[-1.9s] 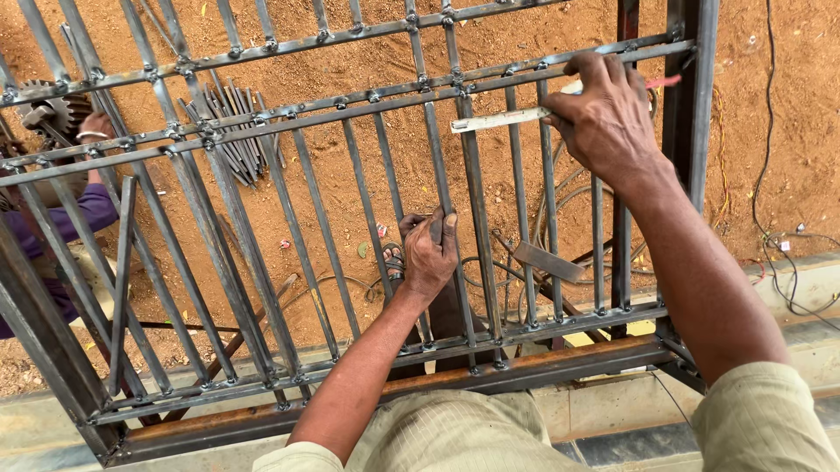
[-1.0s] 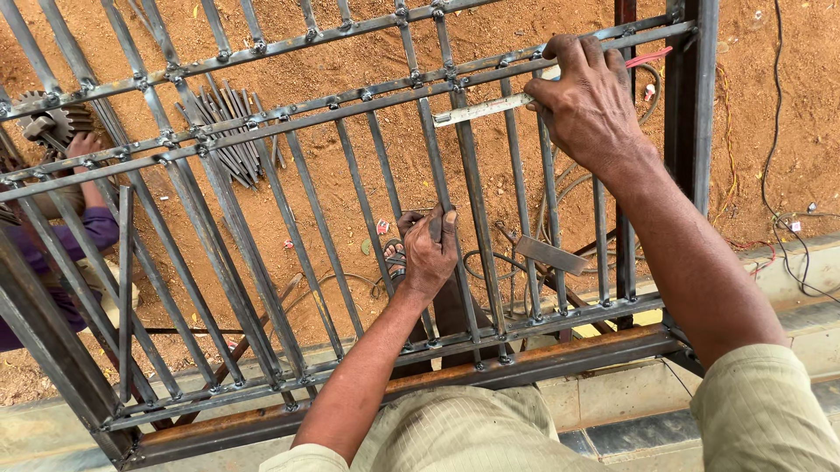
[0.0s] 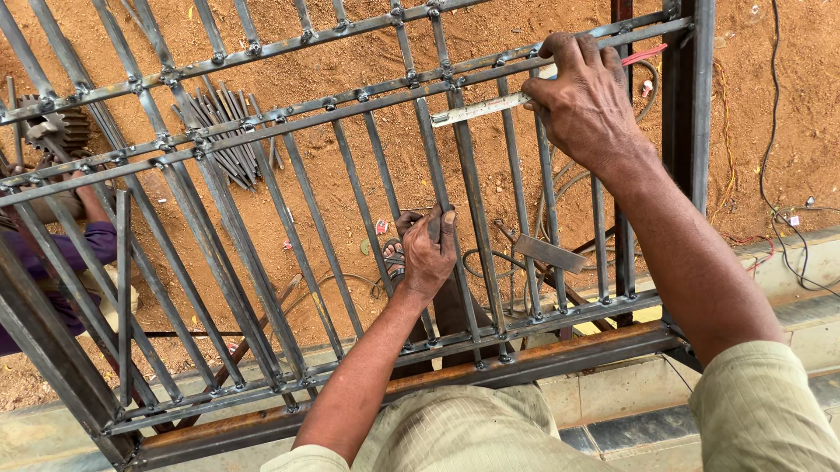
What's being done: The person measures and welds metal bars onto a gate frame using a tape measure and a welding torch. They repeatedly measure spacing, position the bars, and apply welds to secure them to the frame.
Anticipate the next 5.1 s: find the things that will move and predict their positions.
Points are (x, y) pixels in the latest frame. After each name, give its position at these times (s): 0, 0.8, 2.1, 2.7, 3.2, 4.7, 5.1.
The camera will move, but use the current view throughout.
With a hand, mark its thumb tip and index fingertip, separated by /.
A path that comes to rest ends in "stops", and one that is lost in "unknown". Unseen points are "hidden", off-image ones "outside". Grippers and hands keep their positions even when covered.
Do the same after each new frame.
blue tape measure: (553, 76) (551, 113) (532, 167) stops
square steel bar: (449, 229) (450, 228) (451, 228) (456, 235) (457, 225) (464, 223) (467, 225)
left hand: (452, 216)/(451, 210) (454, 214)/(451, 205) (454, 211)/(454, 210) (458, 214)/(456, 210) (463, 209)/(462, 203) (465, 204)/(466, 203) (469, 206)/(471, 207)
right hand: (534, 103)/(528, 95) (534, 127)/(542, 84) (582, 185)/(590, 174) (497, 138)/(498, 99) (438, 87)/(430, 82) (611, 312)/(618, 307) (675, 337)/(699, 367)

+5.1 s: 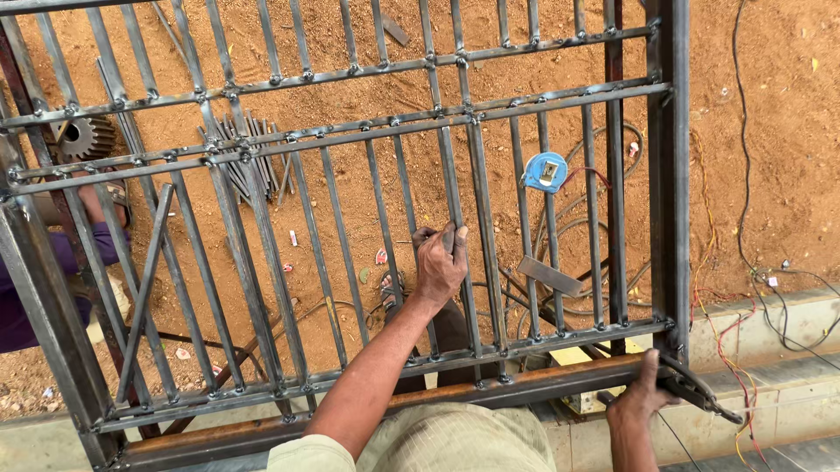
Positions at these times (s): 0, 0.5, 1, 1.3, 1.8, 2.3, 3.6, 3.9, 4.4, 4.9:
welding electrode holder with rod: (685, 385) (779, 393) (613, 258) (527, 235) (525, 239) (531, 239) (520, 240) (518, 241) (515, 242) (522, 245)
right hand: (651, 356)/(673, 386) (732, 351)/(827, 425) (565, 287)/(640, 224) (500, 263)/(560, 197) (493, 270)/(551, 206) (494, 270)/(553, 207) (488, 275)/(540, 212) (488, 276)/(538, 214) (489, 278)/(538, 212) (494, 274)/(550, 216)

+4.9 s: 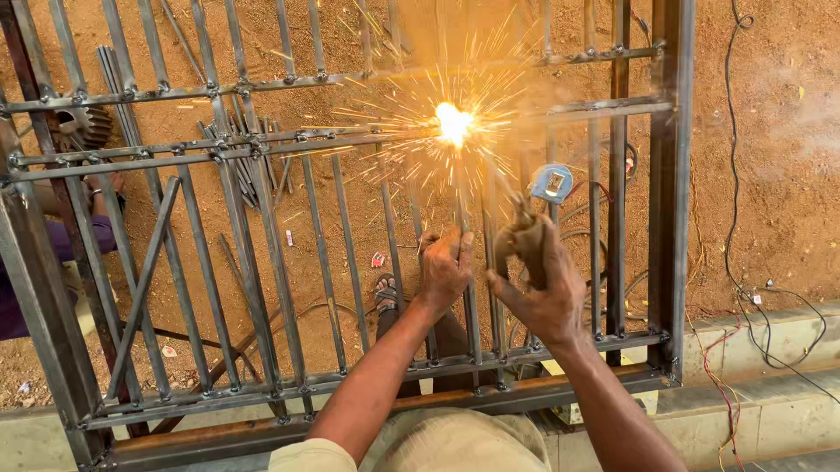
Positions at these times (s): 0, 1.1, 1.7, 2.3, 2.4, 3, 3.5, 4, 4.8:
blue tape measure: (553, 182) (553, 182) (553, 182) (553, 182) (553, 182) (553, 182) (553, 182) (553, 182) (549, 101)
welding electrode holder with rod: (528, 241) (670, 367) (655, 329) (640, 291) (642, 305) (656, 308) (649, 315) (639, 297) (782, 328)
square steel bar: (465, 258) (460, 243) (456, 215) (424, 194) (428, 205) (426, 207) (423, 192) (428, 188) (436, 175)
left hand: (469, 237)/(465, 231) (462, 221)/(462, 219) (467, 199)/(451, 206) (444, 206)/(427, 204) (445, 208)/(429, 208) (462, 279)/(440, 248) (449, 283)/(425, 245) (453, 278)/(438, 246) (459, 265)/(436, 223)
right hand: (496, 275)/(551, 217) (632, 348)/(697, 383) (586, 241)/(645, 260) (601, 255)/(636, 250) (601, 270)/(642, 269) (589, 266)/(622, 256) (571, 260)/(602, 275) (584, 254)/(603, 268) (493, 102)/(498, 46)

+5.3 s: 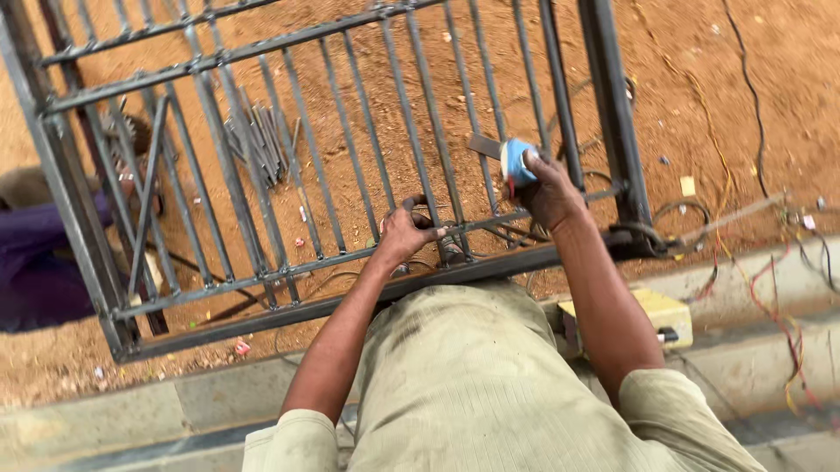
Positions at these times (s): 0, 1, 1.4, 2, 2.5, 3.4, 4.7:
blue tape measure: (520, 163) (561, 192) (594, 171) (585, 160) (583, 156) (583, 160) (592, 88)
square steel bar: (416, 147) (414, 147) (430, 144) (434, 146) (434, 152) (434, 153) (440, 175)
left hand: (444, 235)/(420, 198) (400, 191)/(407, 206) (457, 215)/(441, 207) (458, 220)/(447, 222) (460, 220)/(445, 229) (460, 224)/(450, 231) (457, 189)/(445, 187)
right hand: (529, 157)/(518, 149) (535, 199)/(522, 190) (569, 181)/(564, 172) (565, 173)/(560, 168) (564, 180)/(562, 171) (565, 184)/(561, 174) (574, 107)/(571, 104)

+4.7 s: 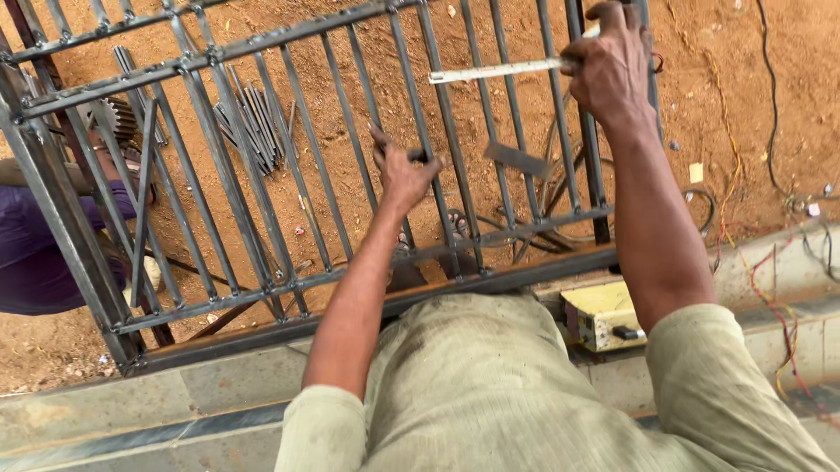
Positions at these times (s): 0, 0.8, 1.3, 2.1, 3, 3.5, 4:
blue tape measure: (593, 47) (578, 3) (572, 2) (592, 147) (585, 142) (581, 140) (578, 138)
square steel bar: (425, 147) (431, 170) (429, 165) (425, 139) stops
left hand: (444, 163)/(431, 160) (448, 186)/(377, 155) (443, 183)/(440, 187) (437, 141)/(397, 125) (432, 119)/(427, 125) stops
right hand: (572, 65)/(568, 62) (555, 27)/(555, 21) (550, 25)/(551, 22) (574, 162)/(566, 159) (569, 161)/(565, 157) (572, 160)/(563, 155) (572, 155)/(560, 151)

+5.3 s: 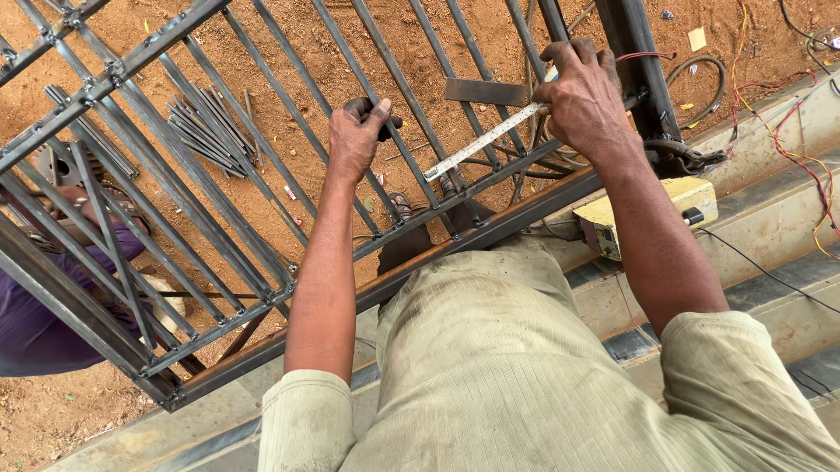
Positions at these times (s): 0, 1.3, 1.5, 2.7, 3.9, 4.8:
blue tape measure: (555, 85) (557, 81) (558, 79) (508, 76) stops
square steel bar: (383, 118) (382, 113) (382, 111) (378, 102) (378, 99) (387, 97)
left hand: (389, 103)/(388, 111) (387, 97)/(387, 105) (387, 97)/(386, 105) (381, 84)/(381, 87) (382, 87)/(381, 88) (387, 80)/(387, 82)
right hand: (557, 106)/(535, 103) (553, 110)/(537, 100) (551, 106)/(537, 96) (509, 174)/(510, 168) (436, 193)/(437, 198) (647, 176)/(708, 187)

